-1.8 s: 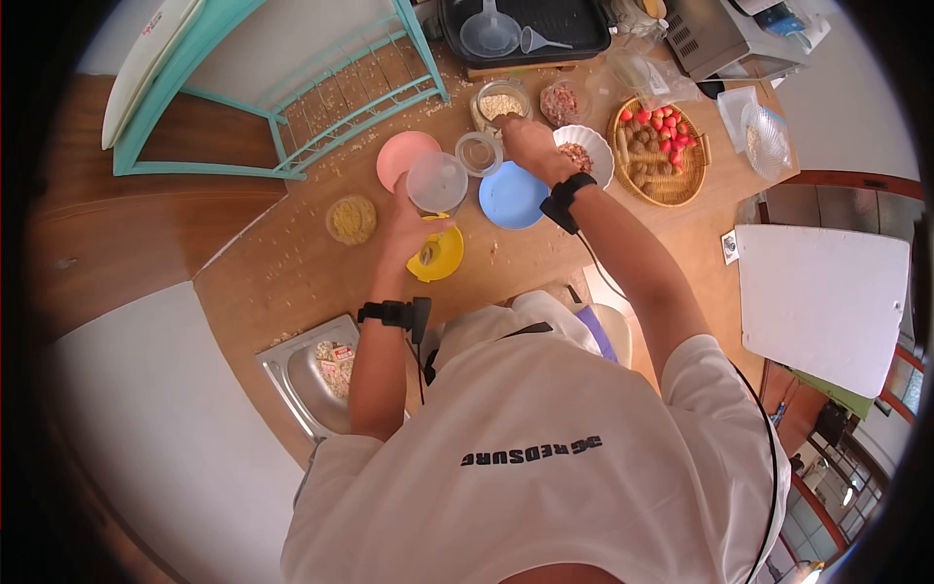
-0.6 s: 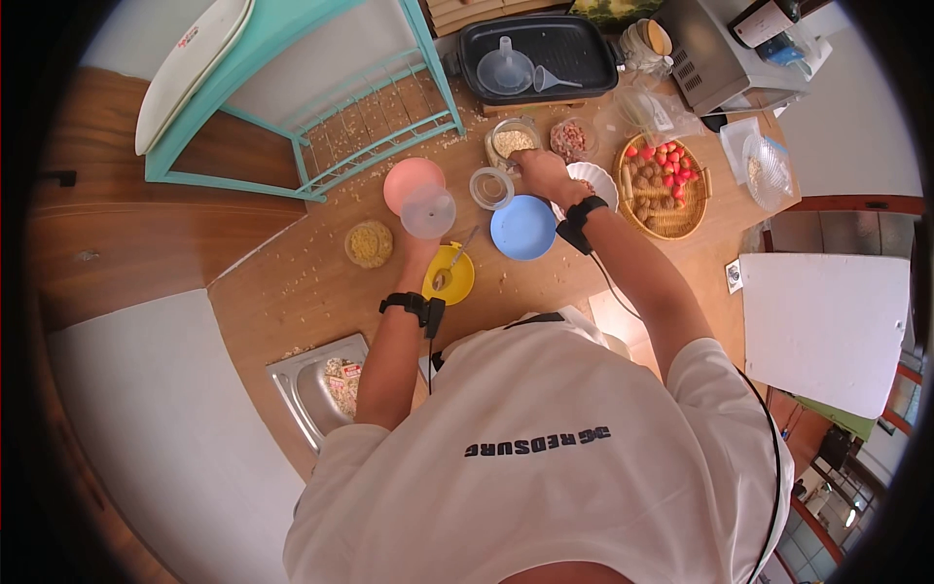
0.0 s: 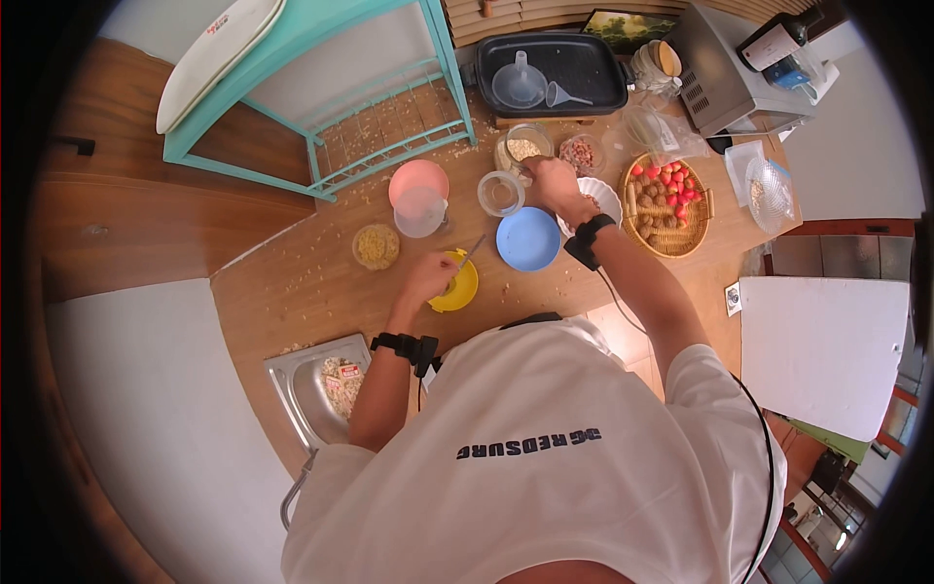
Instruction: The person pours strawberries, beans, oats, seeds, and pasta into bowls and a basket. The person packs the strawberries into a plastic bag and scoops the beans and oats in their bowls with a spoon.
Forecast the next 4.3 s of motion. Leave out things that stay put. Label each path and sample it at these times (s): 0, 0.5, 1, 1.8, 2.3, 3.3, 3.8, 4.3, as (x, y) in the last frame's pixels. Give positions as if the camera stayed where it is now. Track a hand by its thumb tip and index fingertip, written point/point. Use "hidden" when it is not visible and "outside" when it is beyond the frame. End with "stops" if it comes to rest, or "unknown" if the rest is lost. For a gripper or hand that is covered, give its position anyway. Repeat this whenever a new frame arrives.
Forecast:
glass oat jar with hinged lid: (524, 152) (534, 204) (544, 267) stops
metal spoon: (466, 260) (525, 244) (501, 245) (478, 245) stops
left hand: (451, 265)/(448, 263) (508, 219)/(505, 230) (525, 229)/(538, 233) (516, 237)/(524, 259) stops
right hand: (531, 177)/(525, 171) (560, 217)/(552, 210) (528, 240)/(555, 240) (529, 229)/(553, 246) stops

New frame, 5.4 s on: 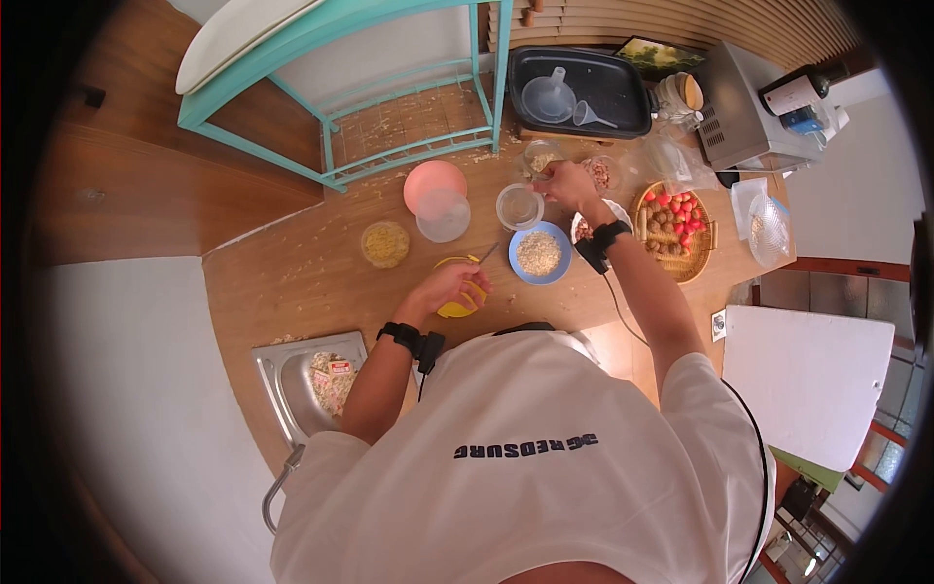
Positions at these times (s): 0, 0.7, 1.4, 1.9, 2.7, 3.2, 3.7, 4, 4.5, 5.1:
translucent plastic funnel: (442, 216) (445, 216) (492, 169) (469, 188) (474, 210) (467, 214) (497, 210) (500, 207) (480, 202) (474, 234)
small glass seed bottle: hidden (445, 237) (450, 228) (450, 228) (450, 228) (449, 229) (476, 243) (478, 250) (437, 245) (421, 260)
metal spoon: (485, 258) (467, 276) (467, 276) (412, 289) hidden hidden hidden hidden hidden hidden
yellow bowl: (457, 288) (457, 288) (457, 286) (401, 300) (387, 292) stops
pink bowl: (435, 188) (435, 188) (435, 188) (435, 188) (431, 191) (432, 192) (449, 217) (459, 244) (467, 247) (467, 247)
left hand: (478, 267)/(485, 281) (462, 236)/(456, 212) (431, 284)/(428, 269) (377, 295)/(380, 285) (431, 228)/(438, 211) (444, 233)/(451, 219) (467, 253)/(473, 240) (476, 284)/(481, 259) (457, 260)/(430, 209) (438, 247)/(423, 220)
right hand: (528, 189)/(547, 191) (466, 226)/(452, 197) (481, 195)/(484, 174) (470, 214)/(465, 199) (476, 238)/(468, 216) (450, 245)/(449, 218) (487, 247)/(483, 219) (495, 242)/(487, 210) (471, 229)/(465, 213) (489, 239)/(490, 224)

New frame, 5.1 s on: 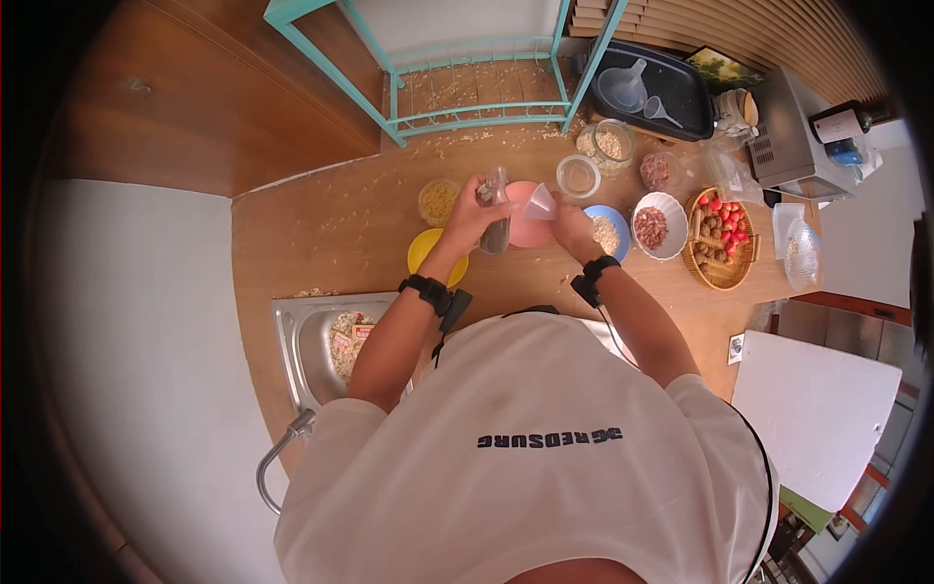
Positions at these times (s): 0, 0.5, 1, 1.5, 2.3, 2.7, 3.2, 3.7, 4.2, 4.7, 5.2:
translucent plastic funnel: (540, 204) (561, 200) (573, 203) (578, 205) (577, 204) (576, 205) (571, 205) (572, 208) (581, 218) (577, 207) (580, 203)
small glass seed bottle: (495, 215) (506, 204) (516, 207) (518, 214) (513, 214) (510, 214) (505, 210) (509, 213) (512, 213) (510, 213) (507, 204)
left hand: (511, 207)/(496, 178) (505, 217)/(508, 190) (505, 215)/(515, 194) (503, 218)/(516, 201) (498, 218)/(510, 203) (500, 212)/(511, 203) (501, 204)/(504, 201) (499, 212)/(511, 204) (499, 212)/(511, 204) (505, 207)/(509, 204) (504, 208)/(510, 196)
right hand: (552, 214)/(554, 200) (561, 217)/(567, 202) (571, 225)/(574, 214) (575, 228)/(581, 218) (575, 228)/(577, 216) (574, 230)/(576, 219) (570, 230)/(571, 219) (570, 232)/(572, 222) (575, 241)/(577, 231) (573, 230)/(576, 220) (577, 226)/(581, 216)

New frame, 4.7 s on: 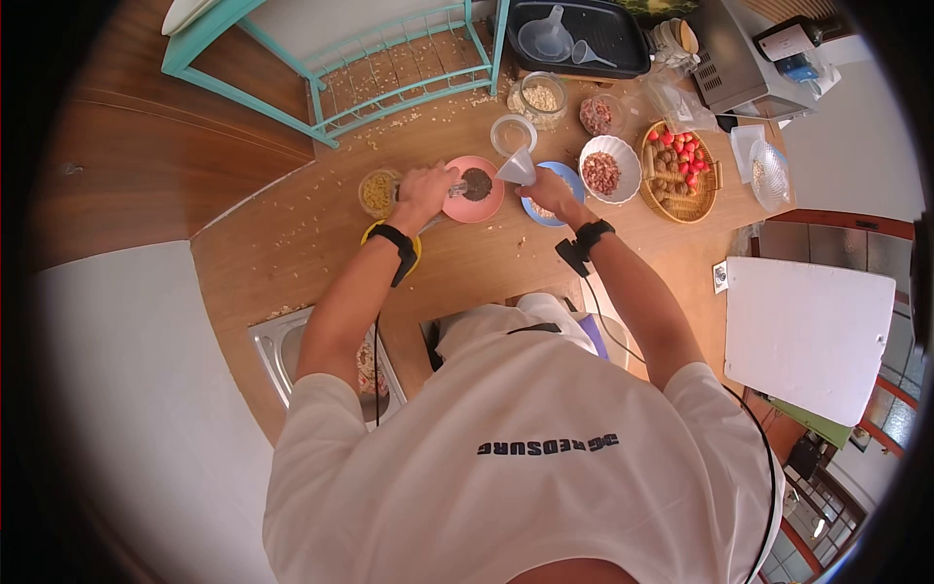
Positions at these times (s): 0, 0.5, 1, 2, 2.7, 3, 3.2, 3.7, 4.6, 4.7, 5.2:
translucent plastic funnel: (518, 168) (522, 162) (524, 160) (518, 148) (499, 126) (500, 104) (485, 107) (446, 93) (430, 112) stops
small glass seed bottle: (450, 188) (444, 180) (430, 129) (437, 128) (436, 137) stops
left hand: (444, 184)/(447, 180) (441, 185)/(445, 171) (451, 136)/(440, 108) (456, 130)/(442, 111) (424, 152)/(414, 141) (406, 203)/(396, 193) (394, 210)/(384, 201) (359, 206)/(354, 200) (336, 200)/(335, 197) (339, 204)/(337, 200) (347, 211)/(345, 208)
right hand: (518, 192)/(520, 181) (523, 186)/(525, 176) (521, 185)/(523, 174) (519, 177)/(517, 161) (496, 148)/(498, 130) (495, 129)/(491, 111) (479, 136)/(477, 116) (439, 112)/(433, 101) (438, 134)/(433, 114) (438, 134)/(433, 113) (459, 140)/(451, 110)

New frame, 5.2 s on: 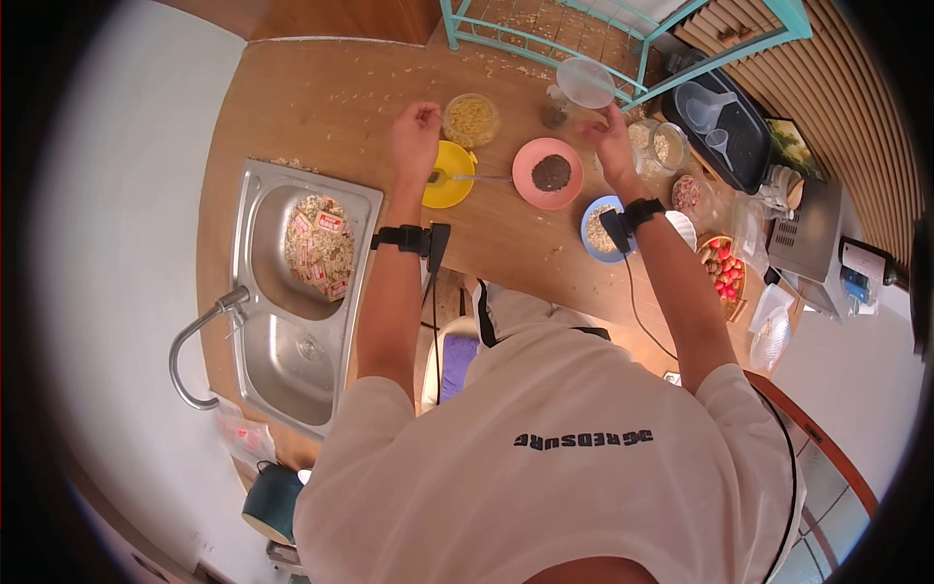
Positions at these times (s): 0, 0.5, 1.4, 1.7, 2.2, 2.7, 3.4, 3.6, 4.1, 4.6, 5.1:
left hand: (436, 112)/(435, 107) (436, 102)/(435, 100) (443, 144)/(440, 154) (463, 115)/(453, 107) (459, 120)/(457, 106) (458, 120)/(459, 103) (450, 116)/(451, 100) (451, 117)/(451, 101) stops
right hand: (581, 128)/(592, 99) (570, 153)/(569, 148) (499, 177)/(501, 171) (498, 172)/(500, 166) (505, 174)/(505, 174) (510, 167)/(508, 167) (512, 175)/(509, 178) (514, 167)/(513, 171) (514, 172)/(511, 172) (503, 174)/(501, 174) (511, 175)/(510, 176)

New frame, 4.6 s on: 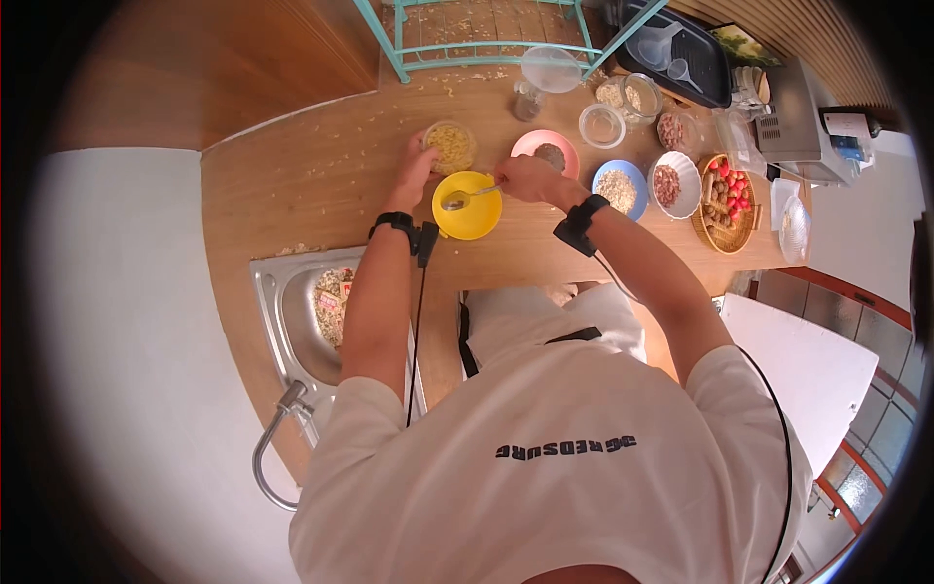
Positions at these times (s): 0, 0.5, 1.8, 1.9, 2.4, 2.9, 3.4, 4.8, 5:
metal spoon: (474, 194) (481, 193) (498, 159) (497, 162) (500, 156) (495, 147) stops
clear plastic pasta container: (448, 147) (449, 146) (441, 138) (441, 136) (455, 152) (453, 153) (456, 153) (418, 150) (417, 146)
left hand: (438, 151)/(433, 132) (436, 150)/(433, 133) (443, 137)/(421, 111) (449, 143)/(426, 114) (472, 169)/(453, 129) (465, 172)/(449, 131) (469, 174)/(457, 134) (404, 143)/(386, 132) (398, 145)/(398, 137)
right hand: (505, 183)/(502, 183) (514, 181)/(512, 181) (529, 155)/(529, 153) (528, 157)/(529, 155) (527, 154)/(527, 153) stops

